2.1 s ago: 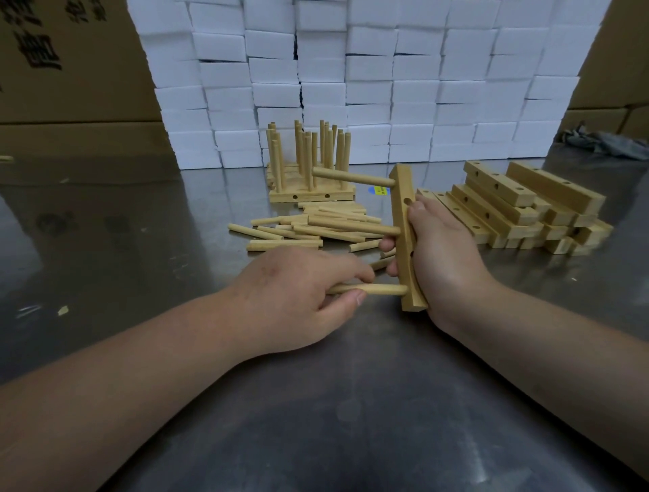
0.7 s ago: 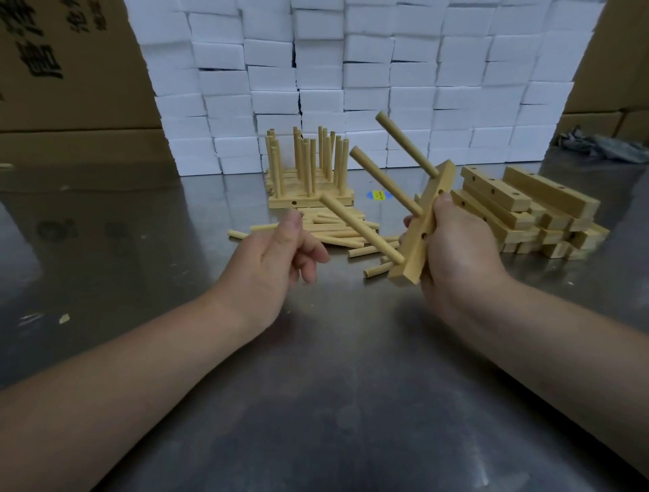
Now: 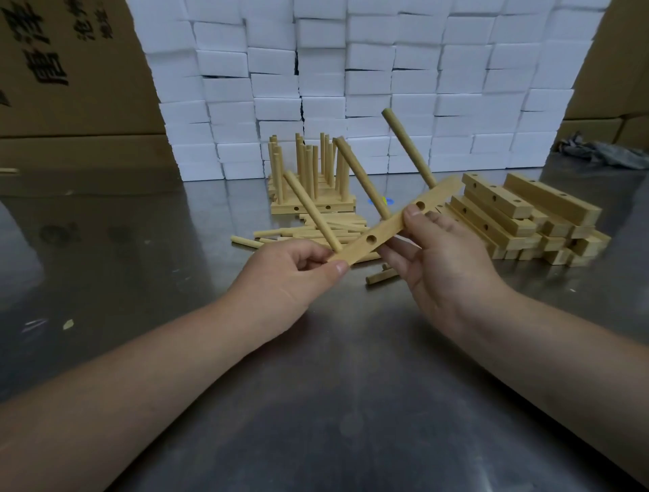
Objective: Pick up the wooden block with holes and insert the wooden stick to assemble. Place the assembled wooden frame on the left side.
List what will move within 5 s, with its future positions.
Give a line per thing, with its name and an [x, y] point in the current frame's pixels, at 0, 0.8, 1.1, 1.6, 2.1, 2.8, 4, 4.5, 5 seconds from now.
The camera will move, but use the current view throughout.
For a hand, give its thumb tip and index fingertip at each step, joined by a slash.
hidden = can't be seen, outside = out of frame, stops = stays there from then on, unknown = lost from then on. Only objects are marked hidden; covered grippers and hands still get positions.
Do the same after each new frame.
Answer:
wooden block with holes and dowels: [393, 225] [313, 194] [318, 196] [329, 202] [325, 209] [330, 208] [337, 209] [337, 209] [314, 211]
round wooden stick: [312, 211] [248, 170] [280, 171] [289, 176] [289, 181] [289, 178] [278, 179] stops
pile of wooden sticks: [312, 234] [312, 234] [312, 234] [312, 234] [312, 234] [312, 234] [312, 234] [312, 234] [341, 234]
left hand: [349, 259]/[346, 273] [269, 205]/[264, 198] [284, 196]/[274, 189] [296, 204]/[289, 206] [288, 207]/[276, 211] [328, 201]/[308, 223] [334, 198]/[306, 219] [335, 199]/[301, 202] [342, 210]/[318, 224]
right hand: [400, 204]/[394, 211] [353, 249]/[345, 253] [346, 252]/[341, 265] [343, 259]/[337, 273] [339, 259]/[337, 275] [340, 263]/[335, 277] stops

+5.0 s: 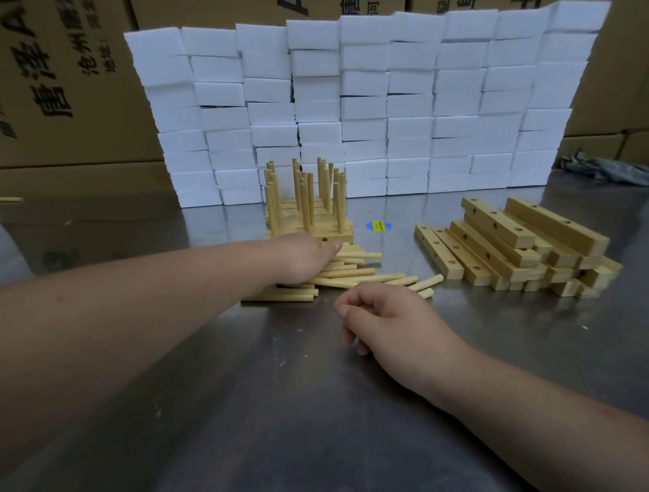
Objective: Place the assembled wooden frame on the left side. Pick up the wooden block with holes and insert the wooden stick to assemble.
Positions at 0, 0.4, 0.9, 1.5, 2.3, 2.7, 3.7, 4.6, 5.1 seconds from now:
pile of wooden sticks: [332, 273] [323, 284] [323, 293] [307, 322] [314, 329] [321, 324] [326, 322] stops
wooden block with holes: [439, 253] [439, 253] [439, 253] [439, 253] [439, 253] [439, 253] [412, 213] [404, 280] [398, 298]
round wooden stick: hidden hidden hidden hidden hidden hidden [330, 348] [330, 355] [323, 321]
left hand: [338, 239]/[314, 252] [339, 253]/[321, 239] [347, 247]/[328, 244] [298, 267]/[307, 243] [304, 309]/[303, 257] [311, 283]/[290, 279] [347, 359]/[356, 331] [352, 352]/[346, 339] [326, 286]/[331, 284]
right hand: [334, 304]/[328, 321] [334, 300]/[330, 317] [336, 297]/[333, 317] [360, 276]/[352, 291] [360, 277]/[364, 261] [350, 275]/[357, 267] [417, 232]/[429, 206] [395, 293]/[388, 290] [376, 271]/[358, 264]

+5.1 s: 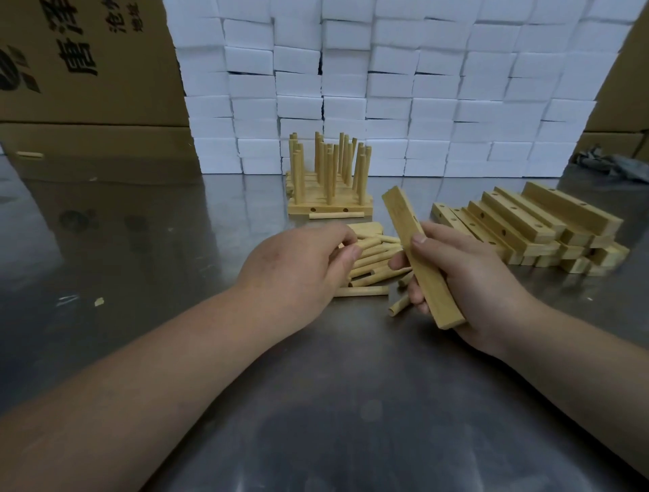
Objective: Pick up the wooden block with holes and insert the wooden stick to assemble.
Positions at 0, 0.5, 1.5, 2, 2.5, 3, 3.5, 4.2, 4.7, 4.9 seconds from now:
wooden block with holes: [423, 258] [439, 252] [432, 283] [433, 290] stops
round wooden stick: [353, 273] [350, 237] [357, 229] [357, 237] [357, 239] [346, 237] [325, 217] [353, 230] stops
left hand: [361, 239]/[363, 240] [354, 232]/[366, 223] [356, 233]/[370, 204] [359, 236]/[369, 217] [360, 239]/[371, 218] [358, 232]/[358, 228] [333, 204]/[312, 147] [351, 225]/[355, 225] [353, 229]/[361, 216] [351, 230]/[360, 224]
right hand: [405, 231]/[388, 224] [422, 227]/[405, 236] [418, 238]/[382, 255] [404, 242]/[382, 202] [405, 244]/[383, 204] [405, 238]/[386, 199] [403, 241]/[377, 218] [408, 237]/[385, 217] [408, 240]/[384, 211] [404, 237]/[387, 202]

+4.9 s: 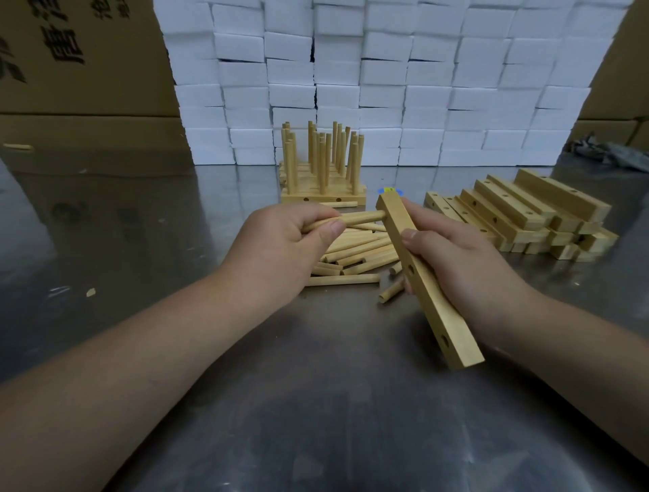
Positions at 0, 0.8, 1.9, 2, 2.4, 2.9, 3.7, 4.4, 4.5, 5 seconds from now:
wooden block with holes: [424, 275] [445, 240] [431, 245] [428, 247] [420, 253] [424, 252] [424, 259] [455, 232] [451, 235] [436, 241]
round wooden stick: [345, 220] [398, 173] [378, 178] [373, 178] [358, 182] [356, 186] [348, 194] [422, 159] [424, 162] [394, 173]
round wooden stick: hidden [331, 243] [353, 245] [364, 249] [375, 245] [375, 249] [374, 259] [409, 202] [409, 202] [385, 217]
round wooden stick: [396, 289] [396, 289] [396, 289] [396, 289] [396, 289] [396, 289] [396, 289] [396, 289] [414, 279] [388, 299]
left hand: [341, 218]/[350, 212] [341, 228]/[336, 214] [351, 241]/[356, 238] [357, 241]/[365, 239] [366, 243]/[379, 227] [367, 250]/[379, 239] [372, 249]/[390, 262] [366, 243]/[372, 249] [396, 287]/[411, 267] [379, 297]/[377, 287]
right hand: [393, 225]/[375, 189] [441, 198]/[423, 184] [428, 200]/[412, 173] [424, 200]/[409, 173] [412, 207]/[402, 186] [413, 203]/[407, 170] [411, 214]/[407, 162] [468, 193]/[444, 188] [467, 196]/[441, 203] [446, 200]/[419, 196]

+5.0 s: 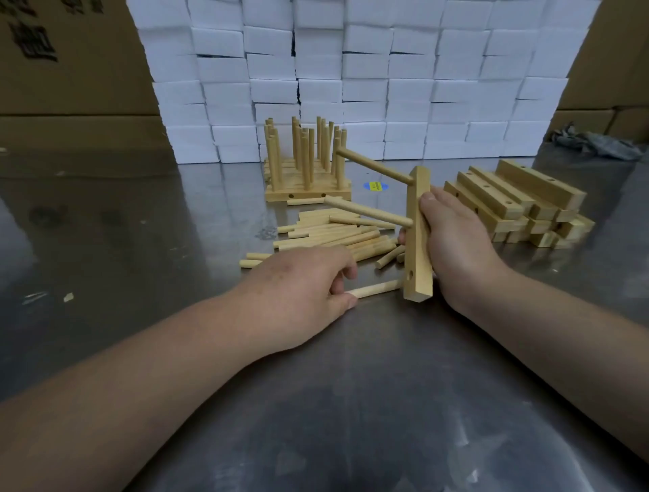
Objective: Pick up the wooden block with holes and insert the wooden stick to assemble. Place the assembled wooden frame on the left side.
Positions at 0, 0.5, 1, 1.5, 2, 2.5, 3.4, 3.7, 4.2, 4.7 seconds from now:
wooden block with holes: [419, 233] [428, 221] [425, 222] [426, 217] [427, 211] [417, 212] [347, 199] [333, 168] [362, 186] [370, 187]
round wooden stick: [375, 166] [385, 147] [381, 146] [367, 145] [365, 138] [366, 138] [386, 119] [352, 95] [395, 148] [404, 148]
round wooden stick: [368, 211] [379, 200] [374, 203] [368, 212] [367, 213] [361, 205] [328, 146] [305, 125] [355, 152] [362, 151]
round wooden stick: [370, 291] [382, 269] [379, 272] [382, 277] [381, 282] [362, 270] [275, 171] [261, 151] [320, 155] [325, 153]
left hand: [363, 290]/[361, 281] [363, 266]/[378, 265] [370, 272]/[386, 271] [381, 267]/[386, 280] [381, 270]/[393, 276] [359, 224]/[371, 257] [309, 214]/[313, 209] [301, 186]/[301, 187] [328, 186]/[326, 187] [329, 186]/[328, 196]
right hand: [427, 192]/[401, 189] [438, 181]/[415, 180] [438, 181]/[410, 170] [436, 177]/[416, 148] [437, 172]/[424, 138] [431, 173]/[407, 160] [393, 195]/[393, 188] [384, 208]/[384, 207] [379, 219]/[371, 225] [377, 219]/[368, 229]

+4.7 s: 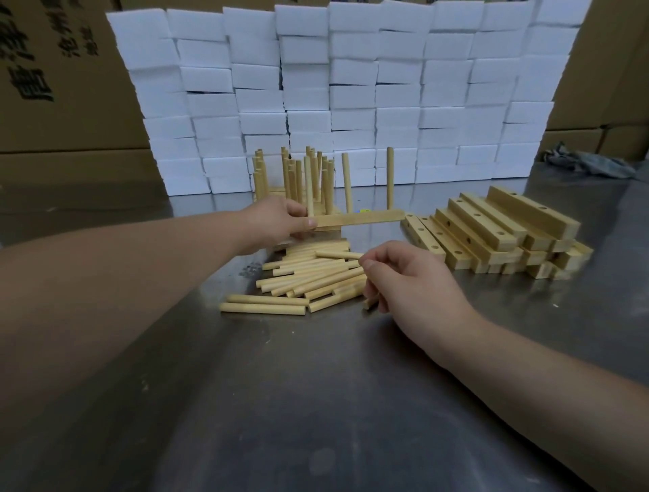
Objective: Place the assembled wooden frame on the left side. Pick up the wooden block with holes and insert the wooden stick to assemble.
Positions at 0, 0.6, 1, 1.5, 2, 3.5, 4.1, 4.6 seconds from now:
wooden block with holes: [358, 218] [302, 231] [306, 232] [303, 232] [299, 232] [285, 237] stops
round wooden stick: [390, 179] [338, 197] [337, 198] [334, 198] [332, 199] [327, 200] stops
round wooden stick: [348, 183] [298, 196] [297, 198] [295, 199] [294, 199] [286, 201] stops
round wooden stick: [309, 187] [261, 198] [262, 200] [260, 201] [258, 201] [247, 204] stops
round wooden stick: hidden hidden hidden hidden [267, 300] [319, 242] [317, 234] [304, 210]
wooden block with holes: [483, 224] [483, 224] [483, 224] [483, 224] [483, 224] [482, 224] [479, 203] [369, 250]
left hand: [316, 218]/[315, 229] [270, 228]/[265, 225] [271, 232]/[262, 231] [266, 230]/[258, 230] [261, 218]/[250, 229] [294, 252]/[313, 265] [285, 251]/[306, 266] [272, 241]/[298, 262]
right hand: [362, 257]/[353, 268] [361, 257]/[354, 271] [361, 260]/[354, 274] [361, 258]/[353, 272] [359, 259]/[351, 273] [483, 241]/[492, 233] [482, 202]/[481, 195] [434, 196]/[420, 204]

